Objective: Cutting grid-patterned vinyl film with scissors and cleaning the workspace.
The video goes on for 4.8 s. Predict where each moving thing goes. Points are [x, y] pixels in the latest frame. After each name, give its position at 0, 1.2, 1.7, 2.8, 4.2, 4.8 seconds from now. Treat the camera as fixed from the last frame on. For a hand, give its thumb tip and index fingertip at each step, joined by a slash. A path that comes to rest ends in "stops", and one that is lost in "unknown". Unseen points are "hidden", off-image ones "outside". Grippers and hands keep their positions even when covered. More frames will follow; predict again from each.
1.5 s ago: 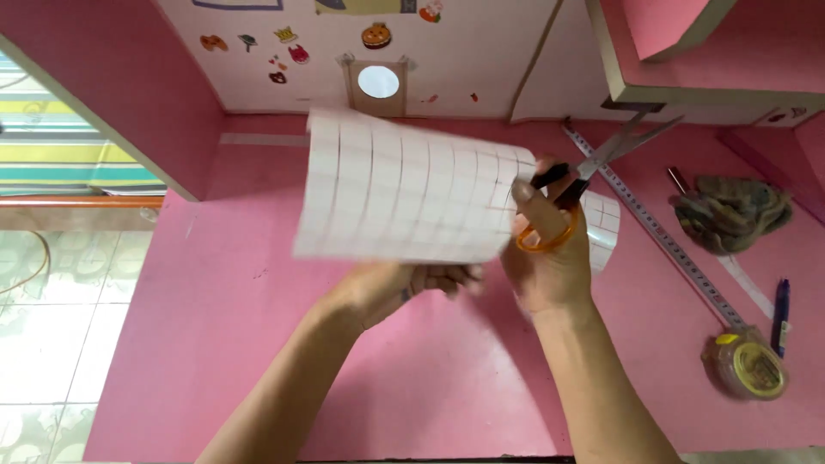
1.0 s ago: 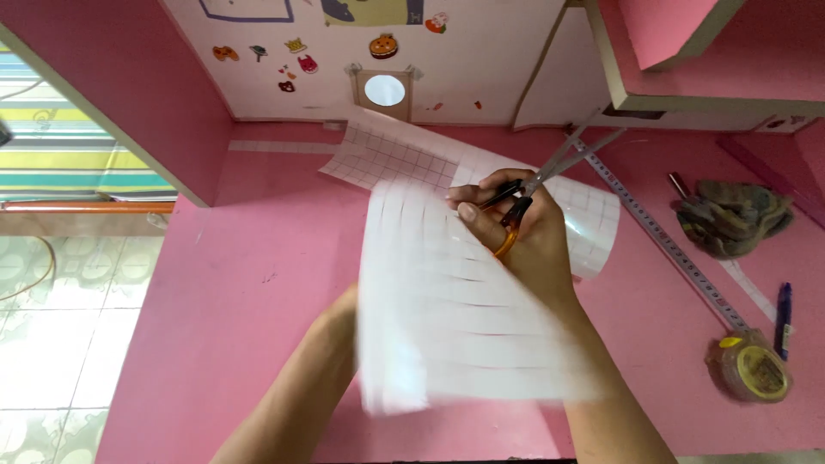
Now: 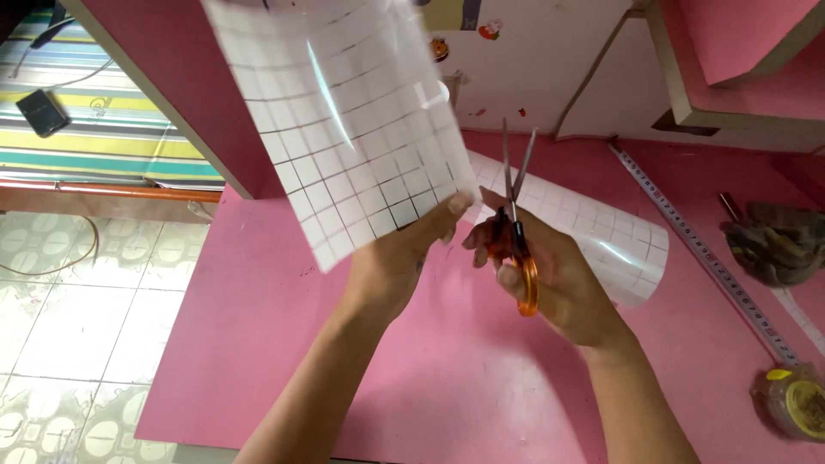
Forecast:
grid-patterned vinyl sheet: [342, 116] [338, 147] stops
orange and black handled scissors: [512, 213] [487, 235] stops
left hand: [471, 182]/[464, 207] [466, 202]/[473, 237] [473, 202]/[471, 257] [468, 210]/[470, 219] [472, 202]/[465, 239] [474, 203]/[467, 241]
right hand: [492, 267]/[477, 201] [483, 287]/[467, 275] [482, 281]/[464, 269] stops

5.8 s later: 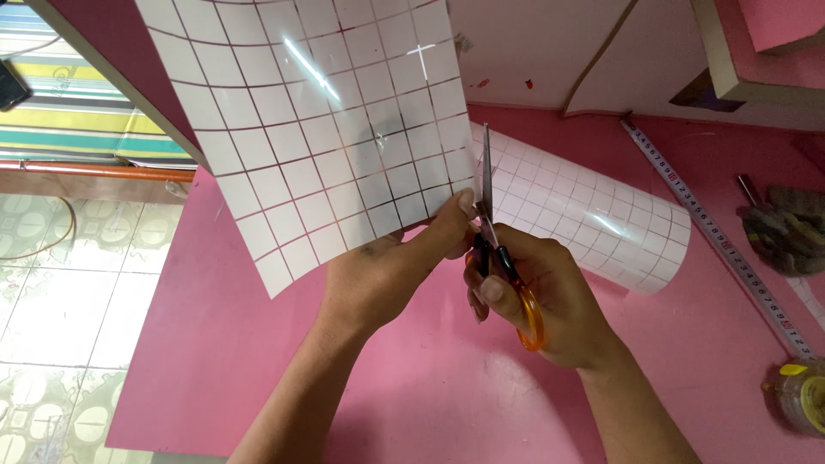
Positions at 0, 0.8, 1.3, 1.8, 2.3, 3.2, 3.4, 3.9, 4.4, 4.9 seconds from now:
grid-patterned vinyl sheet: [318, 120] [314, 117] [310, 115] [309, 113] [306, 116] stops
left hand: [471, 196]/[467, 225] [471, 194]/[458, 232] [469, 194]/[461, 230] [472, 191]/[460, 236] [474, 190]/[461, 240] [475, 191]/[460, 240] [477, 193]/[458, 240] [475, 190]/[459, 242] [474, 192]/[449, 248] [471, 191]/[450, 243]

